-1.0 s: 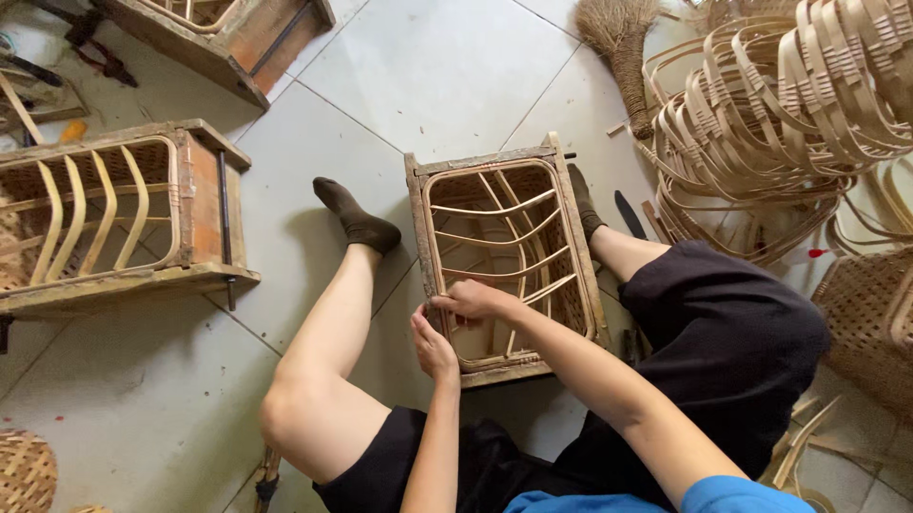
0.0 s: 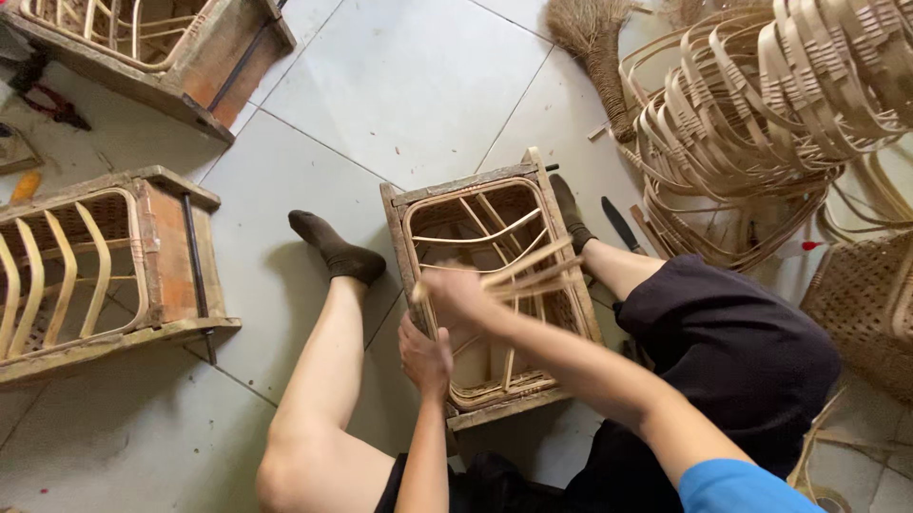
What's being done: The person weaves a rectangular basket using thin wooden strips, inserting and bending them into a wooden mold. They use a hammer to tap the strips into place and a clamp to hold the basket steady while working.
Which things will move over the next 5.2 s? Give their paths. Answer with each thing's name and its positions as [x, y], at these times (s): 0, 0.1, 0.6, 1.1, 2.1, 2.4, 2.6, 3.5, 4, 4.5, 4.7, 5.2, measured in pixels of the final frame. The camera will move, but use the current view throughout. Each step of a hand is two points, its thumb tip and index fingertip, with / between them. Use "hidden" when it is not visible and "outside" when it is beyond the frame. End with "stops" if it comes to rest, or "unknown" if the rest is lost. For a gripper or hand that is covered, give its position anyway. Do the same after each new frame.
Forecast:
bunch of thin bamboo strips: [511, 276] [501, 262] [494, 253] [485, 218] [487, 237] [489, 244] [487, 244] [557, 220] [555, 223] [514, 244] [514, 247] [453, 299]
left hand: [439, 326]/[407, 312] [441, 329]/[407, 312] [440, 327]/[407, 310] [439, 327]/[405, 310] [439, 333]/[405, 317] [441, 339]/[406, 323] [441, 339]/[405, 323] [435, 331]/[401, 317] [434, 325]/[401, 312] [435, 319]/[401, 305] [433, 322]/[400, 309] [491, 312]/[489, 292]
right hand: [433, 295]/[433, 296] [430, 276]/[430, 274] [420, 273]/[434, 273] [409, 242]/[423, 240] [413, 262]/[434, 257] [415, 268]/[434, 265] [410, 266]/[436, 270] [481, 214]/[494, 215] [475, 213]/[474, 206] [457, 209]/[470, 210] [458, 210]/[463, 207] [401, 241]/[390, 253]

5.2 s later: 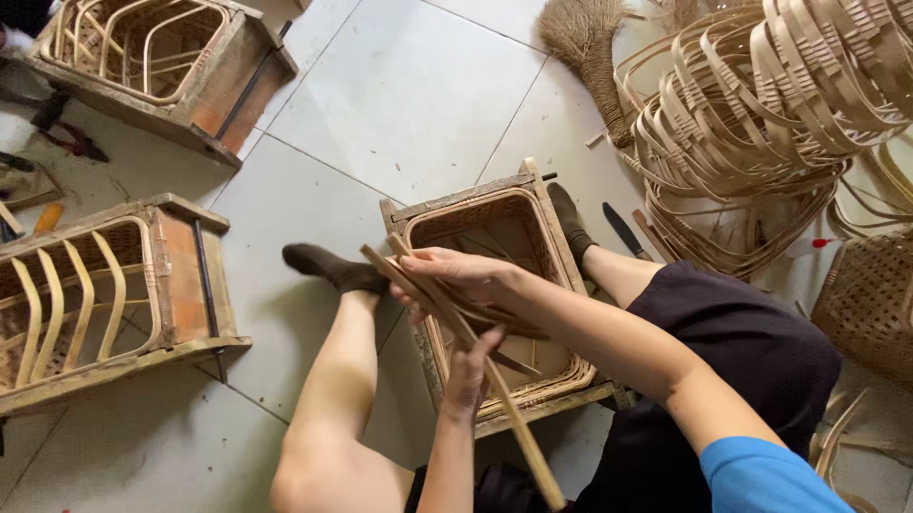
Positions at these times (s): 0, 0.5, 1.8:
bunch of thin bamboo strips: [459, 316] [351, 340] hidden
left hand: [498, 328]/[496, 307] [386, 324]/[381, 304] [460, 322]/[420, 307]
right hand: [404, 261]/[394, 273] [412, 360]/[362, 293] [418, 216]/[413, 205]

